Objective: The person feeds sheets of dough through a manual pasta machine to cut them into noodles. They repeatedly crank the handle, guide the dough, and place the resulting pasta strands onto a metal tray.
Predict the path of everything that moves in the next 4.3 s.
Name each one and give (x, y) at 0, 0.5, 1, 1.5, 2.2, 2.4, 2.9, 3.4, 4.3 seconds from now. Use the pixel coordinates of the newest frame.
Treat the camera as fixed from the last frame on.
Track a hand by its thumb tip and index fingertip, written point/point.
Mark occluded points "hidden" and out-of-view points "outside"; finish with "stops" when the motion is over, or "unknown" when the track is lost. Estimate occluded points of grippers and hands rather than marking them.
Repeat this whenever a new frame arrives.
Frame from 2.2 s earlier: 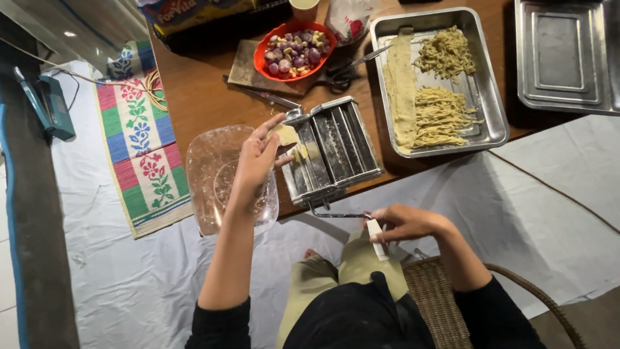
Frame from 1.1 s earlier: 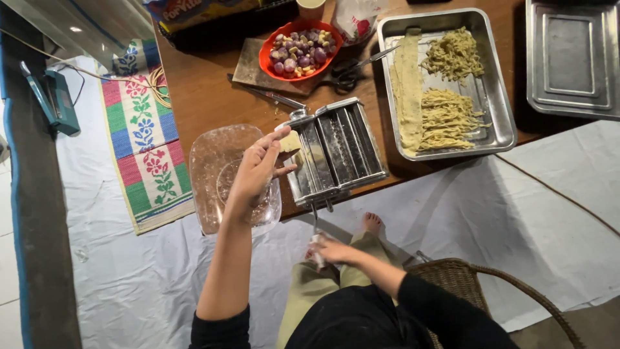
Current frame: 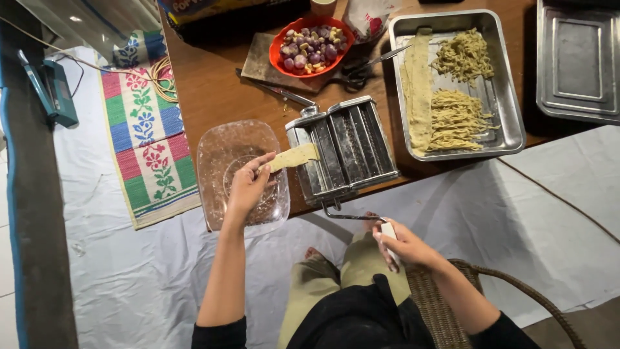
pasta machine crank with white grip: (381, 223) (299, 243) (333, 243) (373, 219) (295, 244) (285, 250) (363, 235) (366, 221) (288, 252)
short strip of yellow dough: (294, 156) (299, 155) (299, 157) (298, 154) (301, 153) (301, 150) (306, 152) (309, 148) (309, 148)
left hand: (270, 167)/(276, 153) (278, 166)/(285, 152) (280, 167)/(284, 158) (287, 165)/(283, 150) (283, 167)/(289, 156) (284, 166)/(289, 153) (288, 166)/(296, 162) (280, 156)/(282, 149) (273, 141)/(286, 147)
right hand: (374, 236)/(371, 238) (289, 255)/(294, 254) (319, 260)/(318, 263) (368, 230)/(368, 226) (284, 263)/(288, 256) (270, 273)/(275, 268) (353, 256)/(348, 253) (360, 238)/(362, 221) (275, 277)/(277, 269)

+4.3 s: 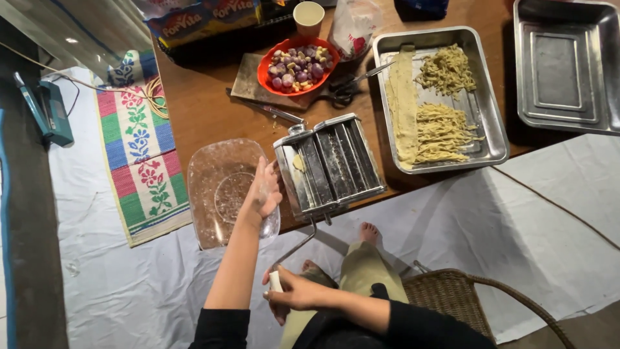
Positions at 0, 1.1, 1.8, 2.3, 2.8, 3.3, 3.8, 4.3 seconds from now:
pasta machine crank with white grip: (278, 267) (348, 241) (295, 255) (279, 263) stops
short strip of yellow dough: (297, 163) hidden hidden (277, 184) (256, 200) (221, 230) (193, 230) (188, 182)
clear plastic container: (233, 193) (233, 193) (233, 193) (233, 193) (233, 193) (228, 193) (230, 201) (210, 157)
left hand: (260, 158)/(274, 162) (260, 159)/(291, 160) (257, 166)/(278, 176) (272, 177)/(277, 175) (245, 193)/(240, 182) (202, 214)/(208, 203) (172, 218)/(181, 208) (166, 168)/(178, 157)
right hand: (265, 293)/(267, 285) (340, 254)/(338, 248) (280, 272)/(284, 270) (267, 285)/(268, 280) (294, 258)/(295, 258) (257, 214)/(249, 188) (267, 206)/(268, 184) (264, 170)/(263, 135)

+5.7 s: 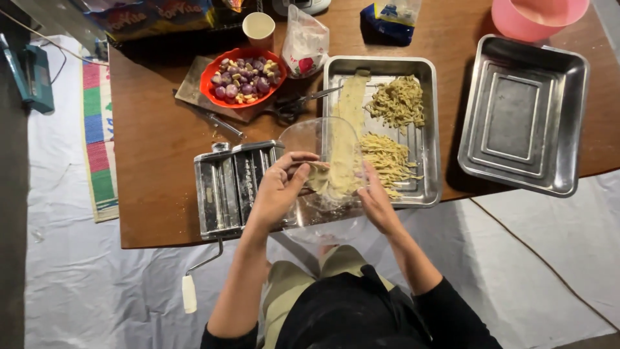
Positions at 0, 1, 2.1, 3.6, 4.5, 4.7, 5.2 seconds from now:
short strip of yellow dough: (322, 178) (295, 162) hidden (299, 171) (230, 175) (214, 183) (200, 186)
clear plastic container: (322, 179) (290, 178) (298, 185) stops
left hand: (309, 165)/(319, 157) (286, 149)/(295, 141) (342, 177)/(324, 181) (293, 167)/(304, 150) (210, 158)/(214, 139) (201, 159)/(208, 149) (189, 162)/(195, 152)
right hand: (360, 189)/(362, 156) (324, 182)/(327, 167) (377, 199)/(372, 209) (304, 174)/(300, 158) (229, 170)/(228, 160) (243, 195)/(244, 185) (213, 249)/(213, 258)

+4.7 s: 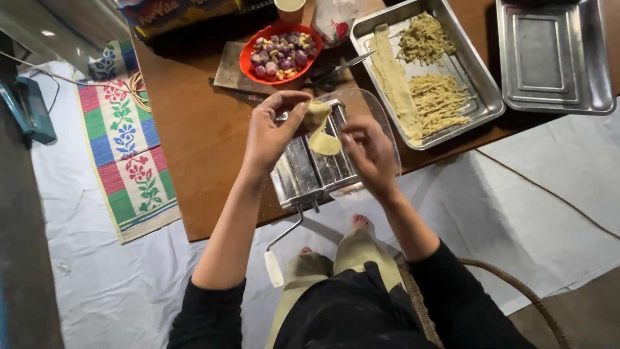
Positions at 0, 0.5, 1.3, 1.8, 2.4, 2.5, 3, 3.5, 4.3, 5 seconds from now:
pasta machine crank with white grip: (269, 250) (271, 250) (336, 227) (336, 224) (341, 219) (340, 221) (340, 221) (336, 223) (331, 225) (300, 239)
short strip of yellow dough: (321, 126) (319, 125) (319, 127) (319, 126) (324, 121) (326, 119) (328, 115) (329, 121) (332, 121) (329, 129)
left hand: (308, 102)/(310, 93) (308, 100)/(312, 90) (307, 103)/(310, 93) (305, 100)/(310, 93) (308, 92)/(316, 81) (315, 92)/(319, 82) (317, 88)/(320, 82) (318, 87)/(324, 77) (319, 89)/(318, 68) (313, 98)/(315, 80)
right hand: (341, 140)/(338, 131) (295, 216)/(294, 225) (339, 205)/(340, 217) (333, 198)/(335, 208) (335, 217)/(341, 211) (336, 223)/(341, 216) (346, 226)/(344, 222) (336, 234)/(335, 222) (330, 235)/(326, 226) (298, 250)/(290, 245)

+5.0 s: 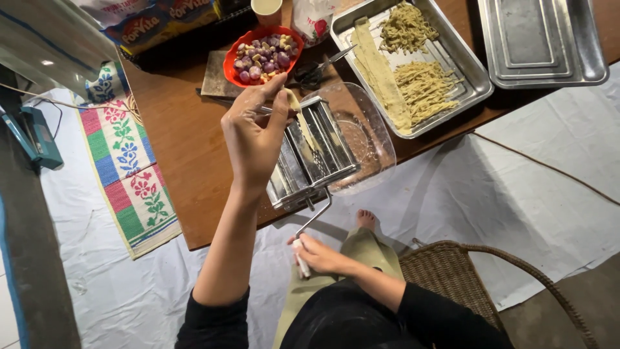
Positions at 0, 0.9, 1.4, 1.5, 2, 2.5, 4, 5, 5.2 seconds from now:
pasta machine crank with white grip: (299, 238) (382, 202) (316, 224) (301, 232) (344, 222) (363, 203) (320, 221) (359, 204) (318, 223)
short strip of yellow dough: (302, 121) (287, 149) (278, 155) (277, 156) (282, 158) (285, 156) (293, 153) (308, 151) (308, 151)
left hand: (282, 93)/(282, 74) (251, 137)/(250, 123) (243, 160)/(243, 150) (242, 163)/(244, 154) (249, 168)/(250, 162) (256, 170)/(255, 164) (272, 164)/(274, 157) (262, 165)/(268, 158) (261, 166)/(266, 158)
right hand: (296, 248)/(288, 244) (380, 221)/(372, 214) (308, 242)/(311, 236) (291, 253)/(293, 245) (338, 245)/(329, 238) (366, 222)/(367, 209) (309, 241)/(318, 230) (357, 215)/(357, 207) (312, 244)/(314, 234)

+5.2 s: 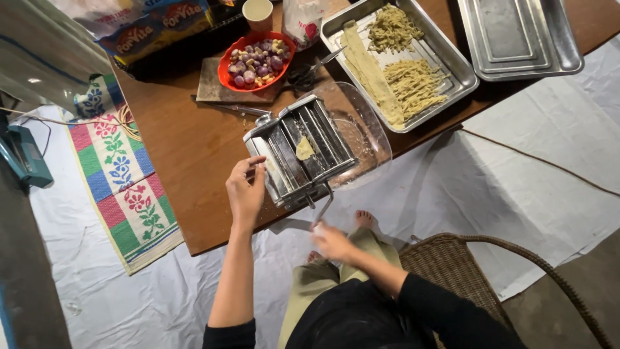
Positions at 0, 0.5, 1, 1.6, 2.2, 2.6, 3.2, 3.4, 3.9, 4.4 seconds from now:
pasta machine crank with white grip: (318, 222) (340, 220) (367, 197) (319, 228) (370, 195) (352, 208) stops
small bunch of cut noodles: hidden hidden hidden hidden hidden hidden hidden hidden (336, 140) (394, 74)
left hand: (259, 166)/(264, 159) (259, 166)/(265, 160) (261, 167)/(268, 161) (257, 168)/(263, 162) (269, 162)/(275, 156) (281, 151)/(286, 145) (283, 145)/(288, 138) (287, 144)/(291, 138) (296, 124)/(299, 119) (300, 105)/(302, 99)
right hand: (313, 244)/(314, 234) (336, 234)/(328, 234) (364, 207)/(363, 204) (315, 253)/(312, 250) (373, 205)/(370, 208) (361, 199)/(359, 192) (332, 152)/(325, 139) (327, 158)/(320, 146) (342, 140)/(336, 134) (388, 79)/(390, 73)

